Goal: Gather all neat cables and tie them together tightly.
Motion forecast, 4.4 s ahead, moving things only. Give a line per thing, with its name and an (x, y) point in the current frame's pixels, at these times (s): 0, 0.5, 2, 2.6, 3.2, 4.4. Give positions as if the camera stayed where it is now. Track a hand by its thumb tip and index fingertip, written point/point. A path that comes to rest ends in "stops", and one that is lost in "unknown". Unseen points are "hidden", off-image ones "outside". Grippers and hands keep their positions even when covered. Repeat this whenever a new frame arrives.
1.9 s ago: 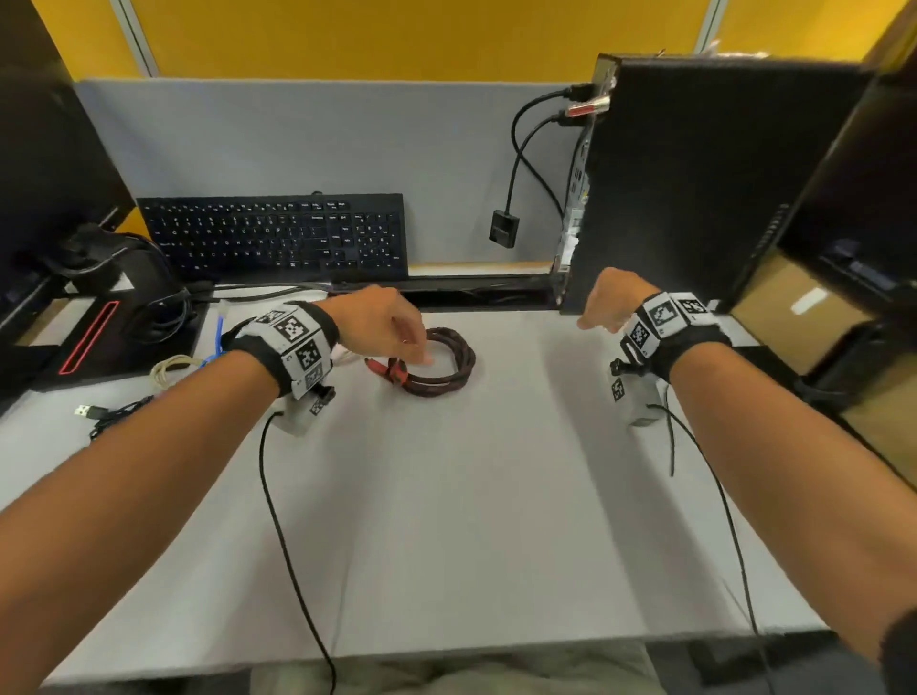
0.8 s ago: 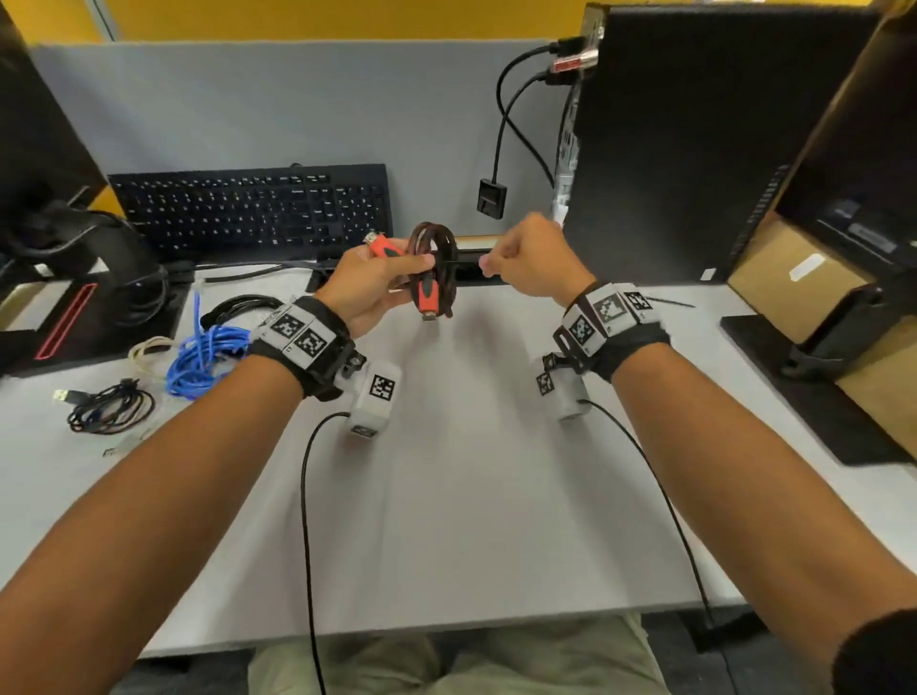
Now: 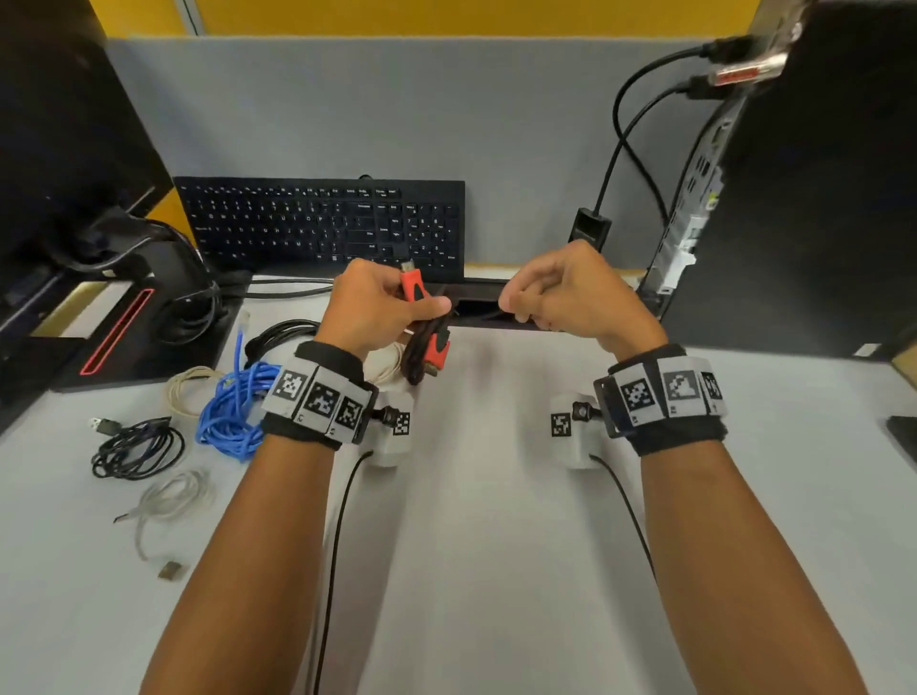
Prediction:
brown coiled cable with red plugs: (424, 338) (433, 330) (451, 351) (448, 361) (443, 372) (462, 393)
black zip tie: (481, 314) (523, 285) (436, 270) (441, 257) (446, 311) (533, 303)
off-white coiled cable: (384, 364) (384, 364) (384, 364) (398, 322) (413, 275) (404, 305)
left hand: (444, 303)/(431, 304) (423, 287)/(422, 293) (407, 256)/(406, 267) (399, 327)/(376, 333) (416, 260)/(412, 271) (416, 306)/(421, 271)
right hand: (507, 303)/(506, 307) (510, 301)/(495, 285) (445, 273)/(432, 297) (456, 273)/(445, 304) (459, 265)/(458, 301) (521, 269)/(512, 278)

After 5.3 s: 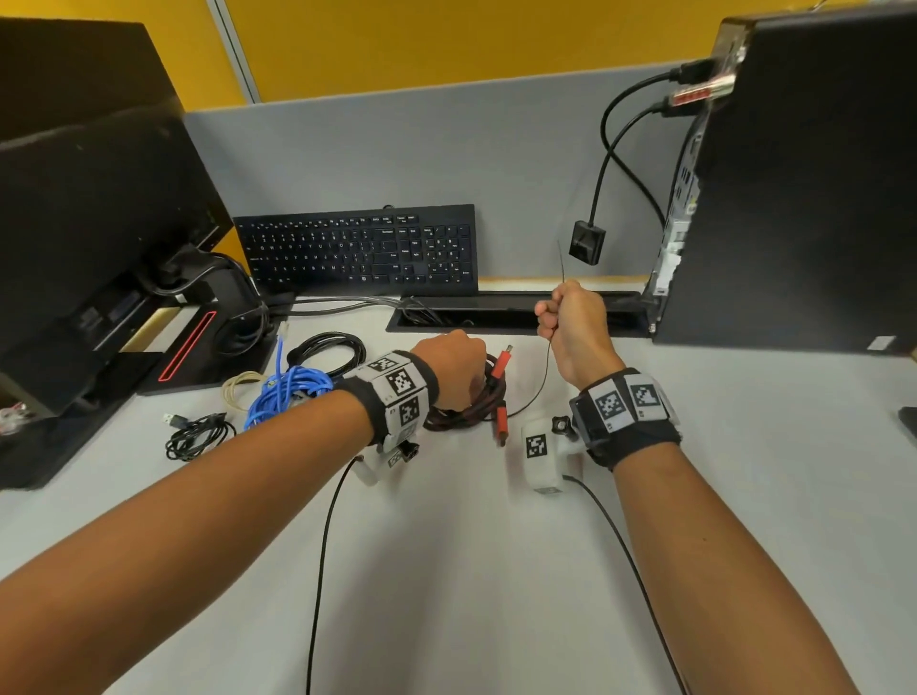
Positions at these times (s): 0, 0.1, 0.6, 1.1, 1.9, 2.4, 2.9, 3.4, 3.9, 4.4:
brown coiled cable with red plugs: (476, 401) (477, 402) (474, 406) (480, 376) (484, 360) (491, 364) (482, 362) (498, 360) (444, 375) (443, 382)
black zip tie: (549, 347) (550, 349) (549, 352) (549, 312) (532, 259) (524, 263) (529, 262) (525, 243) (461, 275) (452, 283)
off-white coiled cable: hidden hidden hidden hidden (426, 222) (453, 290) (452, 308) (467, 327) (424, 344) (429, 356)
blue coiled cable: (287, 393) (287, 393) (287, 393) (287, 393) (287, 393) (287, 393) (287, 393) (287, 393) (287, 393) (288, 422)
left hand: (466, 388)/(472, 384) (468, 388)/(472, 384) (466, 390)/(470, 390) (463, 347)/(465, 336) (449, 251)/(451, 253) (442, 272)/(471, 256) (444, 272)/(458, 259) (455, 242)/(451, 227) (360, 327)/(336, 320) (351, 418)/(309, 392)
right hand: (561, 303)/(555, 299) (565, 301)/(557, 298) (563, 302)/(557, 299) (550, 284)/(546, 289) (468, 272)/(460, 277) (466, 288)/(457, 284) (464, 292)/(456, 292) (462, 253)/(450, 249) (410, 291)/(407, 300) (405, 308)/(404, 320)

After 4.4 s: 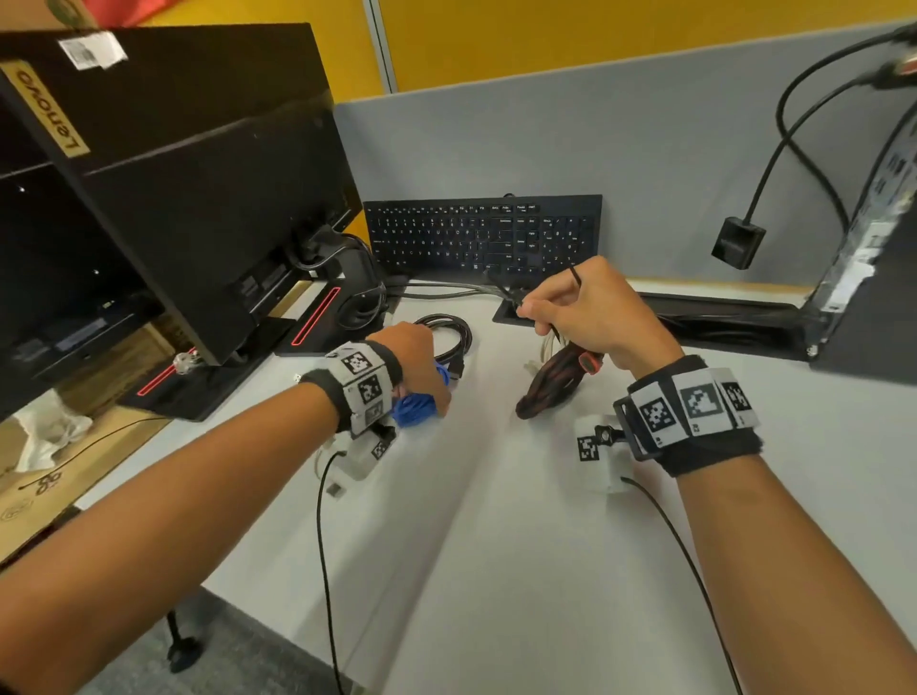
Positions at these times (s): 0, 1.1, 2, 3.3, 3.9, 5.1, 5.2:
brown coiled cable with red plugs: (555, 381) (545, 379) (581, 386) (588, 381) (583, 382) (568, 387) (569, 386)
black zip tie: (576, 278) (584, 282) (589, 268) (601, 273) (597, 276) (565, 279) (568, 279)
off-white coiled cable: (545, 353) hidden (540, 371) (556, 387) (552, 394) (540, 394) (540, 394)
blue coiled cable: (418, 403) (531, 289) (539, 323) (565, 322) (547, 325) (518, 354) (520, 353)
thick black coiled cable: (444, 340) (444, 340) (444, 340) (537, 279) (526, 305) (500, 346) (501, 345)
left hand: (454, 403)/(418, 373) (501, 266)/(513, 272) (473, 316)/(471, 315) (493, 300)/(509, 289) (525, 257)/(532, 263) (393, 373)/(395, 365) (391, 357)/(397, 362)
right hand: (522, 301)/(521, 313) (542, 309)/(532, 323) (536, 278)/(528, 292) (548, 298)/(545, 315) (539, 294)/(537, 301) (508, 292)/(507, 299) (511, 290)/(510, 298)

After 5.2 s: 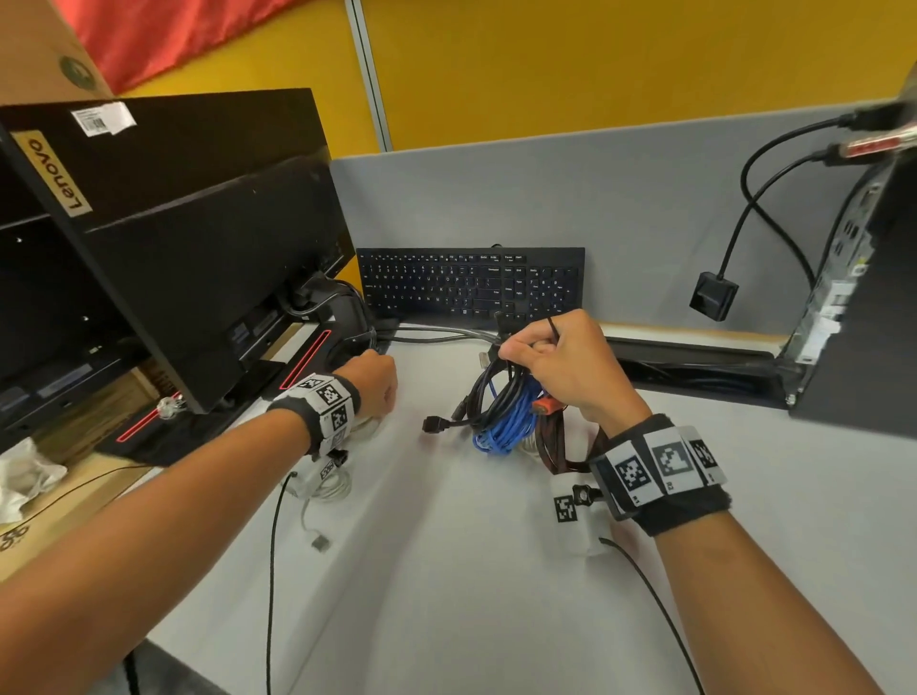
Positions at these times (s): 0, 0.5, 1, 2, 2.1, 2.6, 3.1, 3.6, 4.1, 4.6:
brown coiled cable with red plugs: (557, 437) (562, 439) (564, 432) (547, 437) (546, 438) (542, 437) (548, 436) (546, 433) (547, 420) (545, 431)
black zip tie: (555, 331) (555, 333) (568, 330) (533, 333) (529, 335) (524, 334) (533, 334) (542, 332) (473, 314) (548, 323)
blue coiled cable: (507, 424) (517, 429) (518, 425) (506, 426) (505, 426) (500, 428) (503, 435) (505, 431) (502, 406) (508, 418)
thick black coiled cable: (490, 397) (496, 400) (498, 406) (473, 419) (470, 422) (466, 424) (475, 420) (476, 417) (469, 410) (479, 423)
small beige coiled cable: (364, 424) (450, 325) (503, 354) (487, 389) (487, 391) (487, 393) (492, 392) (493, 389) (479, 379) (487, 394)
thin black USB cable: (314, 455) (314, 455) (314, 455) (314, 455) (314, 455) (332, 456) (471, 323) (488, 349) (477, 349) (490, 372)
left hand: (380, 403)/(386, 407) (437, 293)/(442, 283) (501, 327)/(509, 309) (407, 379)/(396, 377) (363, 411)/(337, 412) (352, 440)/(348, 420) (467, 300)/(462, 292) (472, 330)/(485, 318) (467, 284)/(471, 285) (451, 361)/(441, 359)
right hand: (500, 341)/(498, 349) (501, 349)/(503, 359) (509, 343)/(512, 359) (486, 346)/(480, 354) (480, 348)/(476, 356) (476, 346)/(473, 353) (487, 348)/(484, 346) (494, 342)/(492, 344) (515, 295)/(504, 307) (487, 327)/(485, 332)

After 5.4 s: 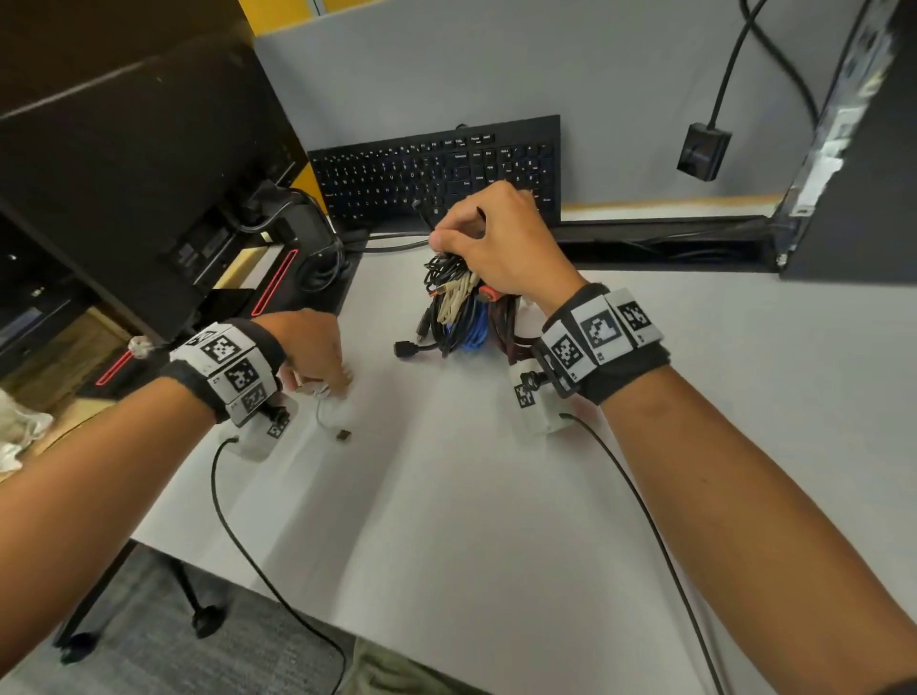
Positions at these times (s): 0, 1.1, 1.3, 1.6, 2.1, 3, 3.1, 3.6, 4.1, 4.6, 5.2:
brown coiled cable with red plugs: (507, 324) (531, 312) (543, 308) (560, 300) (559, 298) (575, 286) (573, 282) (560, 239) (571, 249) (570, 256) (573, 258)
black zip tie: (481, 219) (532, 203) (541, 197) (555, 193) (483, 192) (591, 135) (557, 180) (571, 138) (517, 177) stops
blue coiled cable: (476, 328) (483, 322) (487, 320) (505, 306) (514, 290) (534, 291) (533, 289) (526, 260) (530, 258) (534, 261) (538, 263)
thick black coiled cable: (446, 324) (454, 308) (467, 307) (480, 299) (488, 277) (512, 306) (512, 304) (500, 285) (494, 277) (499, 281) (503, 283)
small beige coiled cable: (454, 298) (483, 289) (486, 289) (508, 273) (509, 260) (495, 307) (496, 305) (492, 277) (492, 262) (496, 267) (500, 268)
thin black USB cable: (447, 271) (470, 244) (474, 245) (490, 239) (494, 227) hidden hidden hidden hidden hidden hidden
thin white USB cable: (324, 387) (457, 208) (468, 209) (480, 205) (483, 209) hidden hidden hidden (476, 211) (486, 215) (492, 214)
left hand: (343, 391)/(322, 388) (448, 177)/(457, 196) (475, 191)/(484, 181) (484, 184)/(490, 181) (479, 168)/(485, 182) (577, 233)/(575, 234) (565, 220)/(560, 233) (497, 164)/(523, 171) (485, 173)/(503, 168) (490, 175)/(506, 164) (494, 176)/(507, 163)
right hand: (432, 231)/(430, 239) (476, 212)/(472, 219) (485, 210)/(476, 213) (498, 203)/(497, 208) (568, 129)/(540, 176) (591, 114)/(557, 129) (559, 139)/(549, 125) (568, 153)/(557, 159) (538, 161)/(526, 163) (529, 159)/(521, 157) (532, 163)/(527, 162)

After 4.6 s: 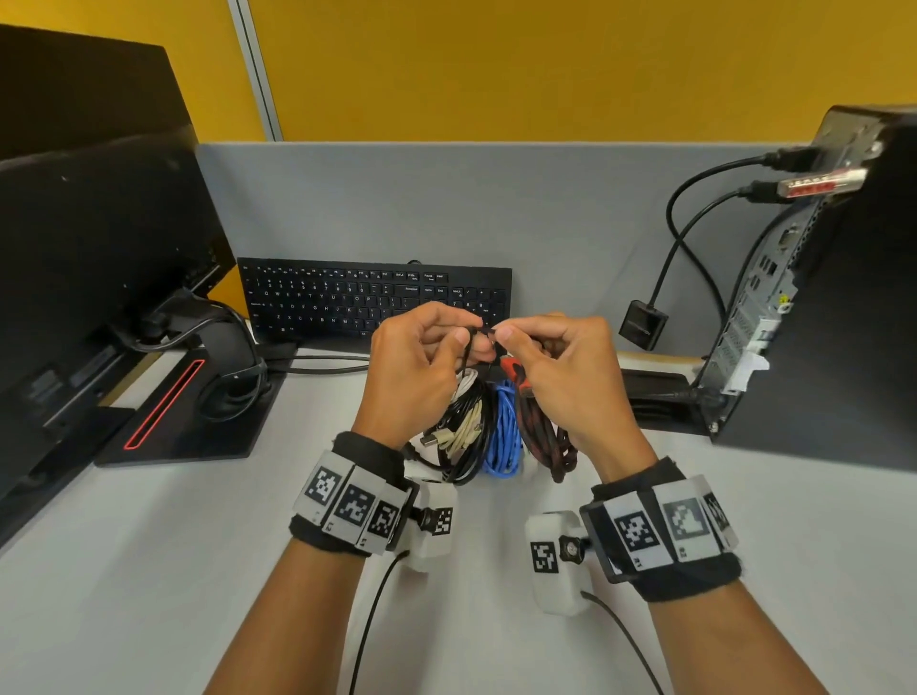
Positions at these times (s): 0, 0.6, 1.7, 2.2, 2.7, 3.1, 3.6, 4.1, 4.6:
brown coiled cable with red plugs: (542, 427) (544, 430) (552, 437) (533, 440) (508, 451) (523, 463) (536, 445) (538, 445) (537, 458)
black zip tie: (480, 334) (481, 334) (485, 348) (481, 355) (465, 362) (476, 310) (531, 304) (558, 305) (557, 329)
off-white coiled cable: hidden hidden hidden hidden hidden (529, 438) (538, 443) (545, 443) (541, 453)
blue coiled cable: (503, 428) (507, 431) (510, 431) (494, 445) (465, 468) (503, 434) (525, 441) (527, 438) (524, 450)
thick black coiled cable: (464, 447) (468, 449) (469, 448) (464, 447) (416, 439) hidden hidden hidden hidden
small beige coiled cable: (461, 431) (465, 432) (467, 432) (452, 451) (414, 462) hidden hidden hidden hidden
thin black USB cable: hidden hidden hidden (443, 428) (423, 427) hidden hidden hidden hidden
thin white USB cable: (463, 387) (468, 386) (465, 388) (456, 398) (440, 401) hidden hidden hidden hidden
left hand: (458, 333)/(476, 324) (462, 334)/(478, 324) (477, 351)/(475, 355) (459, 349)/(464, 356) (451, 304)/(458, 312) (511, 448)/(483, 383) (512, 429)/(480, 418) (521, 417)/(490, 418) (522, 417)/(487, 412)
right hand: (502, 326)/(493, 322) (504, 329)/(498, 326) (492, 344)/(486, 337) (499, 359)/(494, 363) (481, 386)/(482, 382) (477, 364)/(482, 373) (517, 342)/(534, 358) (541, 340)/(559, 358) (546, 372)/(560, 388)

